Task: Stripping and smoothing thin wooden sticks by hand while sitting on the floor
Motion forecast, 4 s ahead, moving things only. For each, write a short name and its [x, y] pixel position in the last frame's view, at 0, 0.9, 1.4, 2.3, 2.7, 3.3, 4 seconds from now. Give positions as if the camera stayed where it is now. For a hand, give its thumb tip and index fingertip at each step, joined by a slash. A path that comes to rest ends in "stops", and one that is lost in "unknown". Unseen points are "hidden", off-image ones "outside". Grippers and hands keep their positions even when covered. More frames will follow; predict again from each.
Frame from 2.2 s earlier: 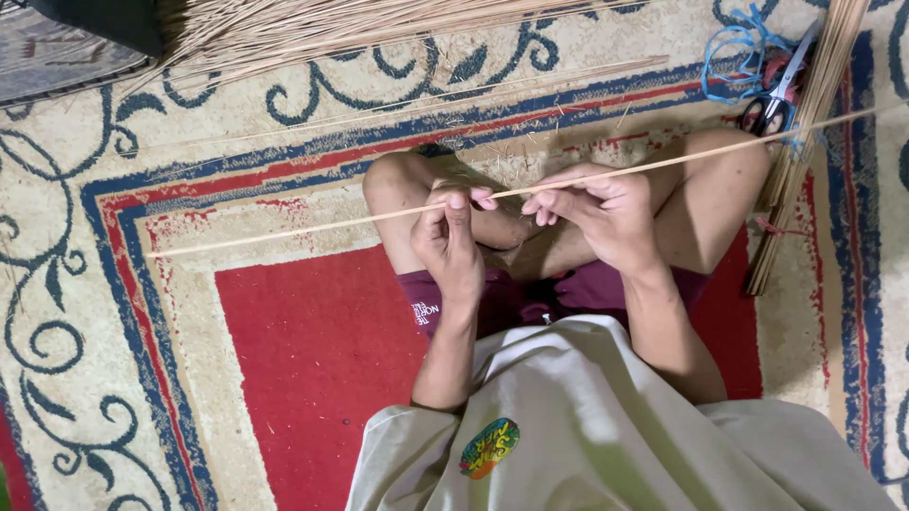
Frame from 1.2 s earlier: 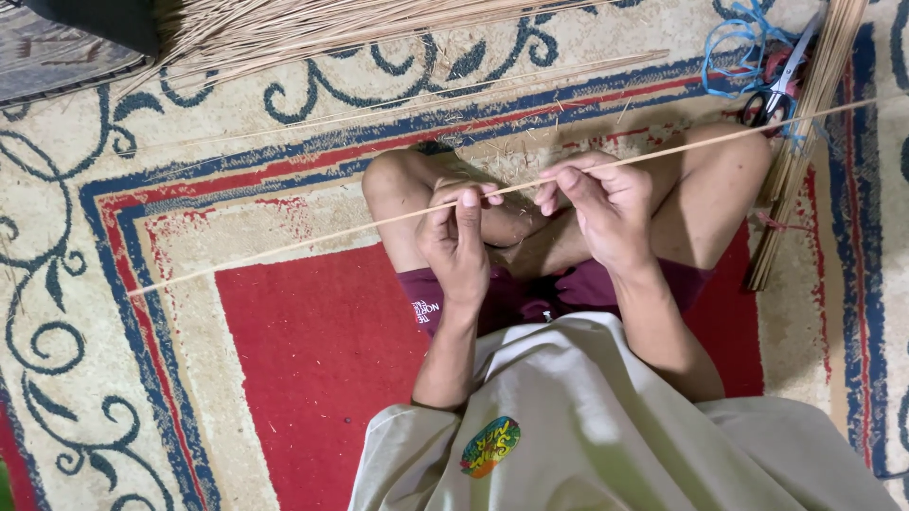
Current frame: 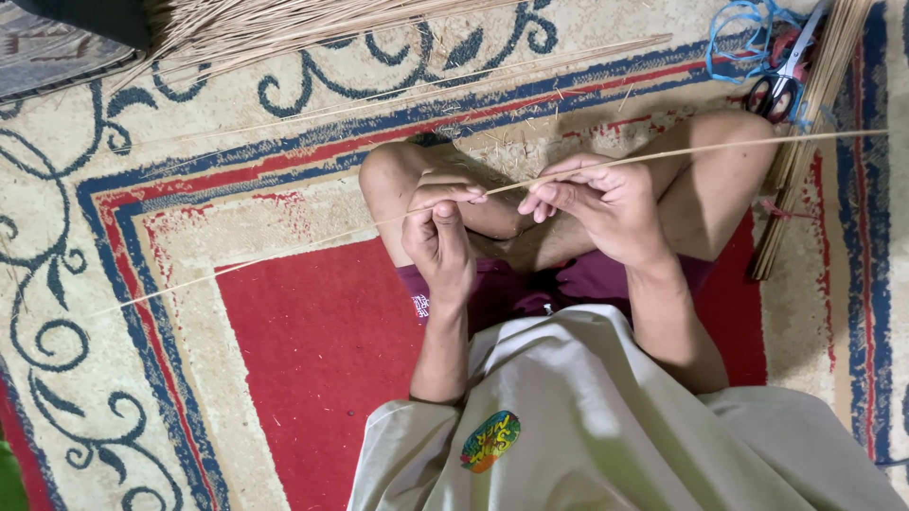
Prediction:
long thin wooden stick: [507, 187] [518, 185] [507, 182] [503, 181] [495, 156] [493, 178] [496, 175]
left hand: [441, 195]/[479, 190] [525, 192]/[512, 177] [478, 179]/[483, 181] [489, 176]/[501, 179] [429, 183]/[474, 172] [433, 185]/[471, 174] [432, 192]/[468, 184]
right hand: [537, 189]/[530, 193] [563, 165]/[545, 167] [595, 165]/[562, 157] [585, 155]/[553, 159] [627, 131]/[603, 135] [610, 140]/[577, 145] [565, 170]/[557, 181]

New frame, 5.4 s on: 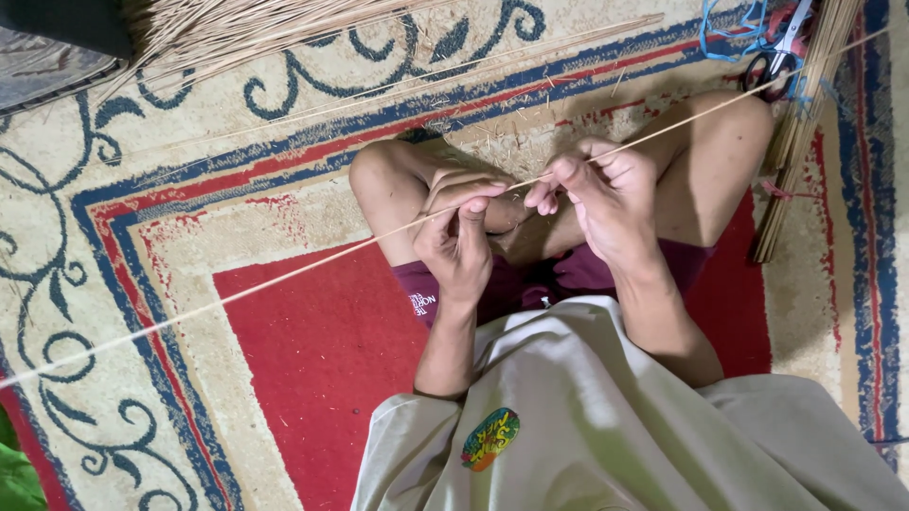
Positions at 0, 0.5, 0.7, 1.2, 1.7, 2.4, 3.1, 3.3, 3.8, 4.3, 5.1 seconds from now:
long thin wooden stick: [497, 192] [490, 190] [489, 191] [506, 203] [498, 193] [509, 201] [516, 223] [514, 223] [500, 206] [497, 199] [487, 186]
left hand: [482, 190]/[501, 188] [468, 187]/[489, 185] [471, 188]/[492, 186] [502, 195]/[523, 196] [474, 189]/[497, 186] [486, 215]/[507, 206] [525, 235]/[538, 223] [518, 237]/[531, 222] [478, 235]/[495, 219] [468, 211]/[483, 201] [421, 202]/[447, 197]
right hand: [558, 164]/[542, 178] [540, 188]/[529, 171] [547, 183]/[533, 172] [617, 146]/[562, 184] [541, 189]/[537, 178] [558, 187]/[547, 179] [572, 182]/[569, 185] [571, 185]/[568, 190] [563, 163]/[542, 172] [542, 182]/[534, 193] [593, 155]/[586, 165]

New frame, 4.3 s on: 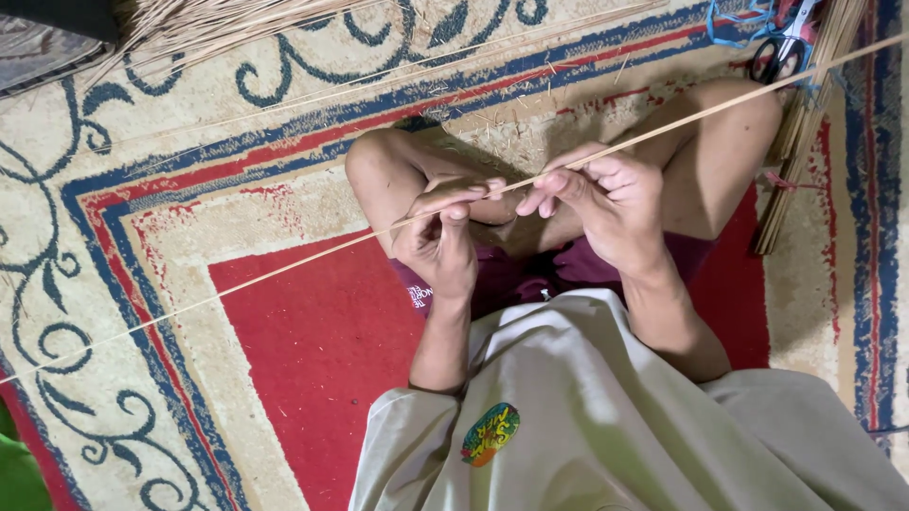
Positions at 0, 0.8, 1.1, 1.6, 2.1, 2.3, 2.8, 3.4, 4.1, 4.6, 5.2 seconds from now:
long thin wooden stick: [497, 192] [487, 178] [491, 174] [495, 177] [498, 183] [510, 190] [509, 187] [502, 173] [504, 177] [523, 184] [512, 184]
left hand: [467, 205]/[483, 194] [418, 195]/[445, 189] [438, 185]/[459, 181] [422, 190]/[445, 188] [457, 190]/[458, 189] [501, 189]/[487, 186] [494, 188]/[484, 187] [464, 174]/[461, 173] [467, 181]/[464, 174] [512, 186]/[506, 180] [483, 182]/[481, 175]
right hand: [543, 174]/[535, 186] [596, 145]/[589, 156] [583, 173]/[550, 118] [596, 149]/[572, 147] [590, 167]/[562, 162] [556, 191]/[550, 174] [598, 162]/[580, 160] [565, 180]/[569, 133] [560, 177]/[561, 141] [581, 145]/[584, 154] [555, 182]/[555, 169]

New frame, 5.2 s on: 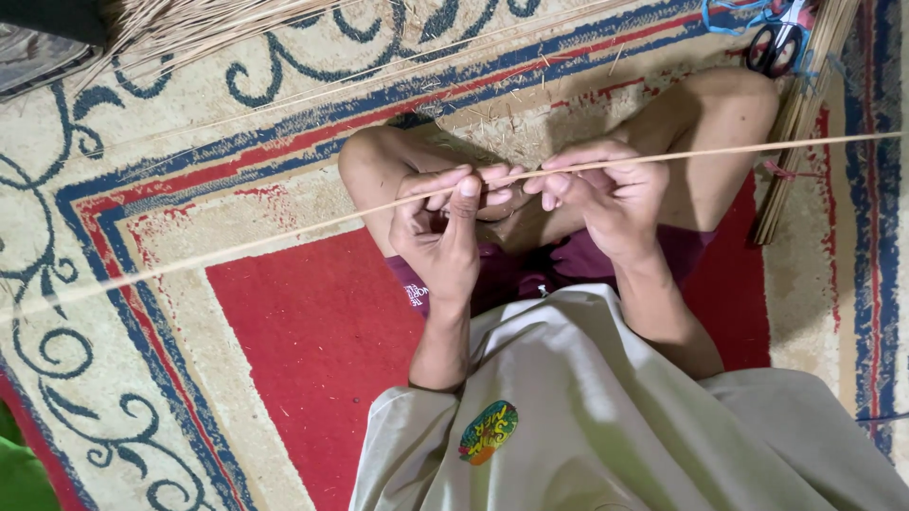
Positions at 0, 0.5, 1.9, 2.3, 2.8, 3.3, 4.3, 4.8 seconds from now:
long thin wooden stick: [504, 179] [509, 181] [513, 185] [493, 167] [505, 163] [534, 162] [523, 160] [489, 146]
left hand: [473, 178]/[472, 170] [480, 181]/[475, 172] [503, 185]/[499, 179] [466, 164]/[448, 142] [528, 172]/[508, 141] [496, 163]/[499, 167] [509, 168]/[517, 160] [485, 191]/[515, 186]
right hand: [548, 175]/[548, 163] [594, 149]/[548, 163] [621, 138]/[562, 169] [607, 141]/[571, 142] [608, 147]/[588, 156] [581, 151]/[550, 151] [593, 141]/[563, 146] [614, 118]/[585, 124]

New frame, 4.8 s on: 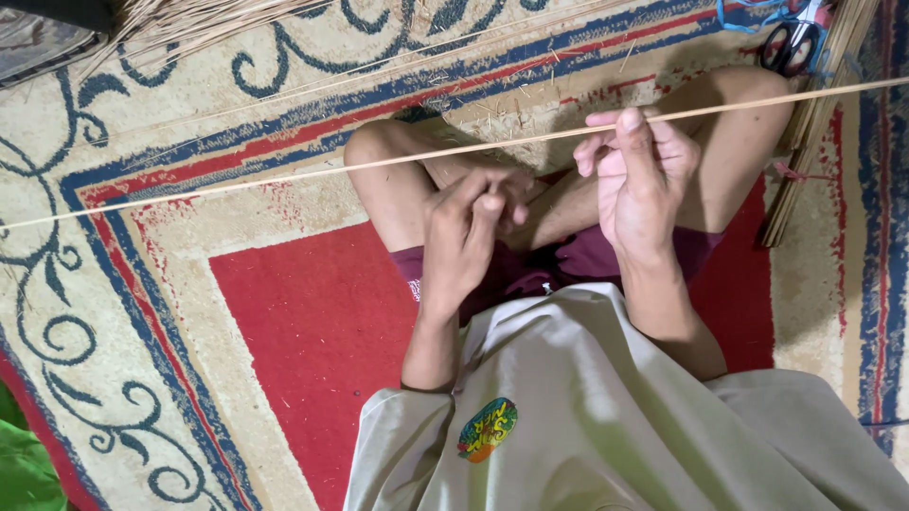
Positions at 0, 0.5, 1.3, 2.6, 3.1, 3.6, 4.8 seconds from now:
long thin wooden stick: [500, 143] [506, 167] [510, 171] [512, 161] [500, 159] [496, 156] [512, 162]
left hand: [496, 191]/[526, 185] [481, 165]/[499, 171] [486, 170]/[504, 176] [474, 159]/[495, 160] [454, 163]/[482, 162] [450, 160]/[470, 159] [504, 173]/[521, 160]
right hand: [628, 118]/[598, 123] [550, 158]/[549, 146] [612, 136]/[550, 153] [552, 149]/[546, 153] [548, 170]/[551, 193] [565, 130]/[528, 138] [539, 141]/[529, 157]

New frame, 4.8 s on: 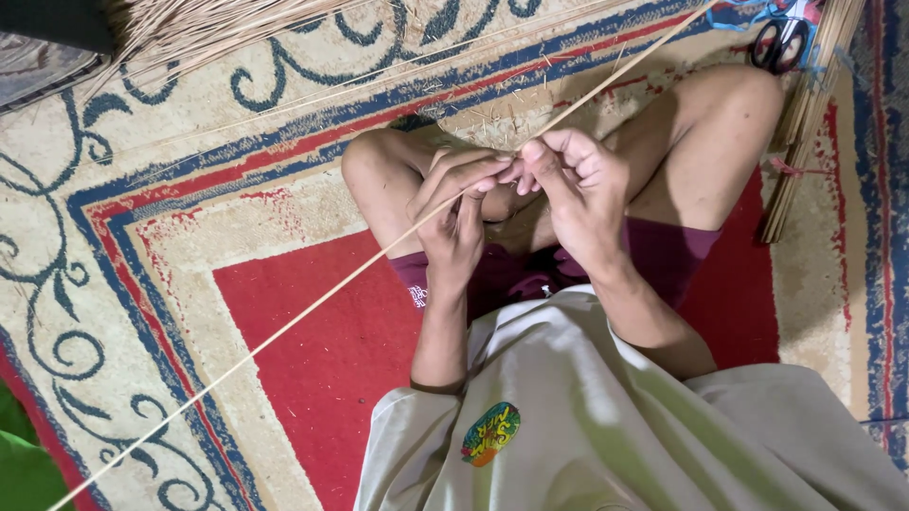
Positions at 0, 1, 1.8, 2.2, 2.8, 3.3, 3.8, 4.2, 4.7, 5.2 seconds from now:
long thin wooden stick: [500, 166] [498, 168] [502, 173] [503, 174] [503, 179] [508, 181] [510, 174] [500, 168] [511, 168] [518, 172]
left hand: [491, 177]/[508, 164] [474, 170]/[488, 167] [463, 170]/[484, 170] [479, 177]/[502, 176] [467, 178]/[489, 182] [485, 177]/[506, 185] [478, 171]/[498, 173] [450, 167]/[472, 166] [509, 169]/[507, 164] [519, 171]/[522, 173]
right hand: [527, 145]/[518, 160] [539, 152]/[524, 154] [526, 191]/[526, 135] [543, 164]/[534, 154] [531, 182]/[532, 142] [553, 169]/[543, 168] [590, 157]/[529, 174] [545, 158]/[522, 164] [547, 155]/[540, 160] [583, 142]/[549, 158]

